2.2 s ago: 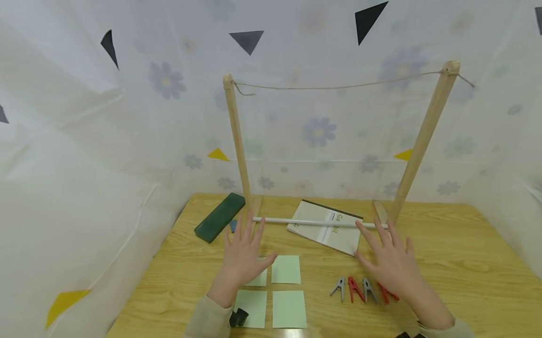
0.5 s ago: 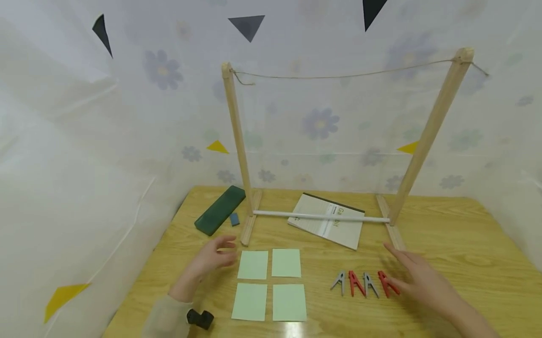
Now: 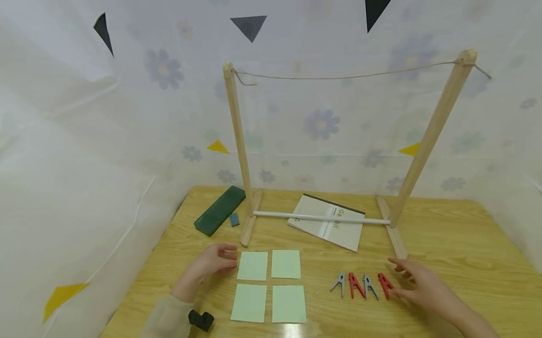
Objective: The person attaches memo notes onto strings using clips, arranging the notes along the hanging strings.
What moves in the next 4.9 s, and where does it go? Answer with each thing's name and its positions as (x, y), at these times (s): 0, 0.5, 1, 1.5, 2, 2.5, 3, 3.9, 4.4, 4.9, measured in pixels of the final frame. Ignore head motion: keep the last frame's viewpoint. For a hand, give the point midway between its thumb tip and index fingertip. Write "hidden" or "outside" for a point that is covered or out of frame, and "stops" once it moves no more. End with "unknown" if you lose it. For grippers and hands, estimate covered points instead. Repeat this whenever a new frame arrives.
right hand: (390, 276) (392, 284) (391, 287) stops

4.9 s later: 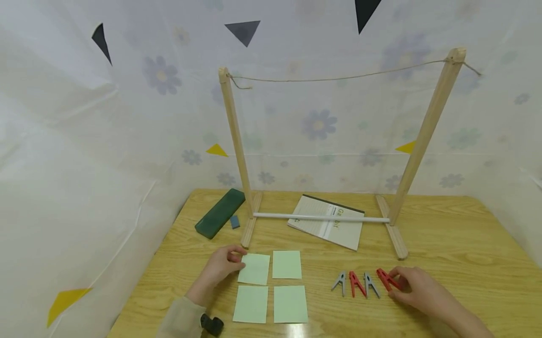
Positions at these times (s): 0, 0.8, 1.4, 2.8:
light green memo note: (254, 269) (253, 264) (253, 250) (264, 204)
red clothespin: (387, 279) (392, 272) (386, 248) (363, 184)
left hand: (248, 260) (244, 256) (243, 242) (255, 196)
right hand: (390, 288) (395, 281) (391, 259) (373, 187)

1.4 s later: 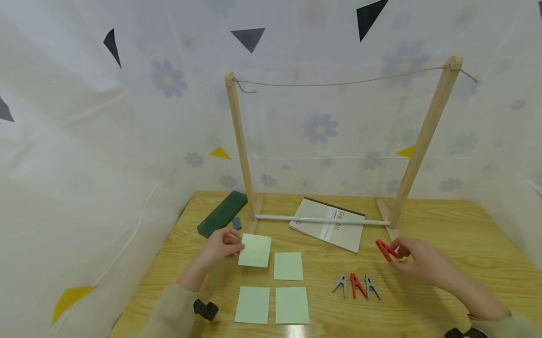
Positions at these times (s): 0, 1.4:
light green memo note: (255, 251) (266, 205)
red clothespin: (387, 250) (364, 186)
left hand: (245, 243) (257, 197)
right hand: (392, 260) (374, 189)

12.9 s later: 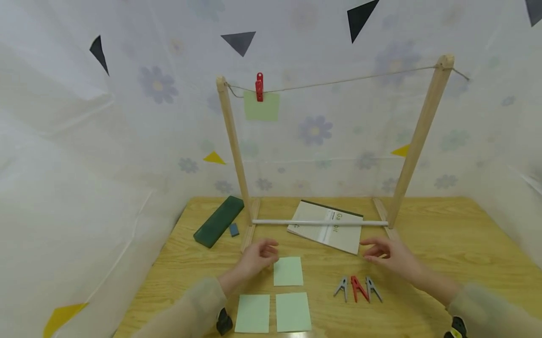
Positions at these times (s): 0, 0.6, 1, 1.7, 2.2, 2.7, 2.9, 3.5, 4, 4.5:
left hand: (280, 252) (279, 260) (280, 263) (281, 266) (281, 267) (282, 267) (281, 267) (282, 267) (282, 265) (280, 260)
right hand: (364, 250) (371, 267) (374, 270) (373, 283) (374, 289) (374, 288) (374, 289) stops

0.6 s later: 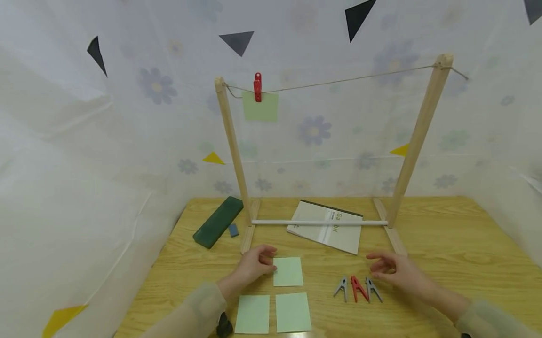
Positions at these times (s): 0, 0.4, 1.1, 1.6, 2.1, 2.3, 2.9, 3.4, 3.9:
right hand: (371, 266) (374, 270) (373, 283) (374, 288) (373, 288) (374, 289) stops

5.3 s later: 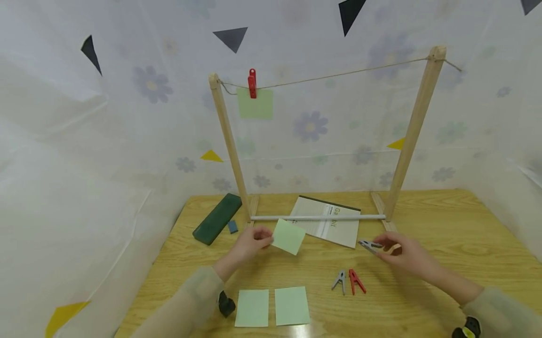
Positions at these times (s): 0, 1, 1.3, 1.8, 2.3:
light green memo note: (288, 237) (292, 214) (296, 207) (295, 190) (300, 179)
gray-blue clothespin: (370, 246) (366, 202) (361, 192) (358, 168) (356, 150)
left hand: (276, 238) (281, 217) (284, 211) (284, 196) (288, 186)
right hand: (377, 249) (375, 204) (369, 193) (367, 168) (365, 147)

